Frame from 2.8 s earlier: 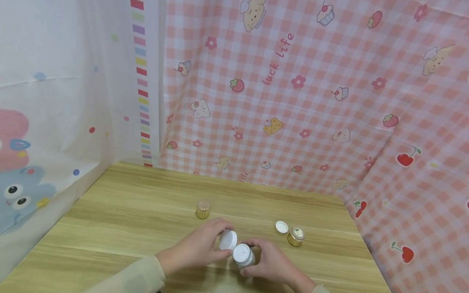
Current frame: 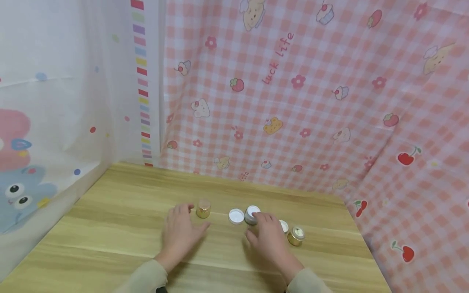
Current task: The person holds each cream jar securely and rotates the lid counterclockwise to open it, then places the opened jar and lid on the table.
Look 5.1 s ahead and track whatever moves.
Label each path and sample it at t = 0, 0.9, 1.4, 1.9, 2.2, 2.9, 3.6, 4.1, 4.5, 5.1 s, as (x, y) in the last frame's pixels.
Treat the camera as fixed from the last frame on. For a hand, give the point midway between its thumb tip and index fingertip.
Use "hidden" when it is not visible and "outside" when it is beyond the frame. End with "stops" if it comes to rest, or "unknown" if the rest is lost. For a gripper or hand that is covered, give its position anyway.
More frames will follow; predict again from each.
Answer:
small gold cream jar: (203, 212) (204, 210) (214, 229) (219, 240) (219, 240) (218, 240) stops
gold jar lid: (204, 205) (205, 204) (222, 226) (227, 237) (226, 236) stops
left hand: (205, 212) (207, 207) (220, 228) (227, 239) (228, 237) (227, 236) (224, 235) stops
right hand: (247, 218) (218, 212) (220, 219) (222, 233) (222, 233) (222, 234) (221, 232) (222, 230) (222, 228) (224, 226)

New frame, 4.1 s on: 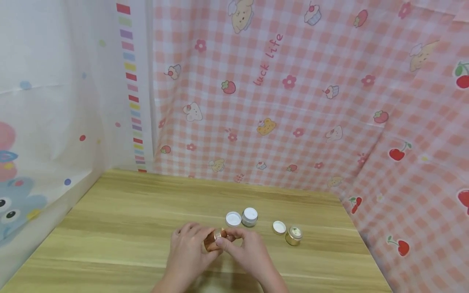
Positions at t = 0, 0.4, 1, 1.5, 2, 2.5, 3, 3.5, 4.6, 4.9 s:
small gold cream jar: (211, 241) (212, 240) (212, 241) (214, 242) (214, 243) (215, 244) (216, 244) (215, 245) (209, 238) (200, 230)
gold jar lid: (219, 237) (220, 238) (220, 238) (222, 241) (222, 241) (223, 242) stops
left hand: (220, 236) (220, 236) (219, 237) (222, 240) (222, 239) (222, 240) (224, 240) (223, 241) (213, 237) (206, 228)

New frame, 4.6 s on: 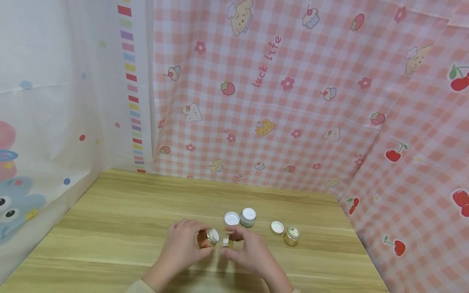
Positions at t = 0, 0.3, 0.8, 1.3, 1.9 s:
small gold cream jar: (207, 238) (199, 230) (189, 222) (183, 217) (184, 219)
gold jar lid: (226, 241) (225, 241) (213, 233) (205, 224) (198, 223)
left hand: (212, 236) (205, 228) (194, 220) (188, 216) (188, 218)
right hand: (222, 237) (220, 237) (208, 230) (203, 222) (199, 223)

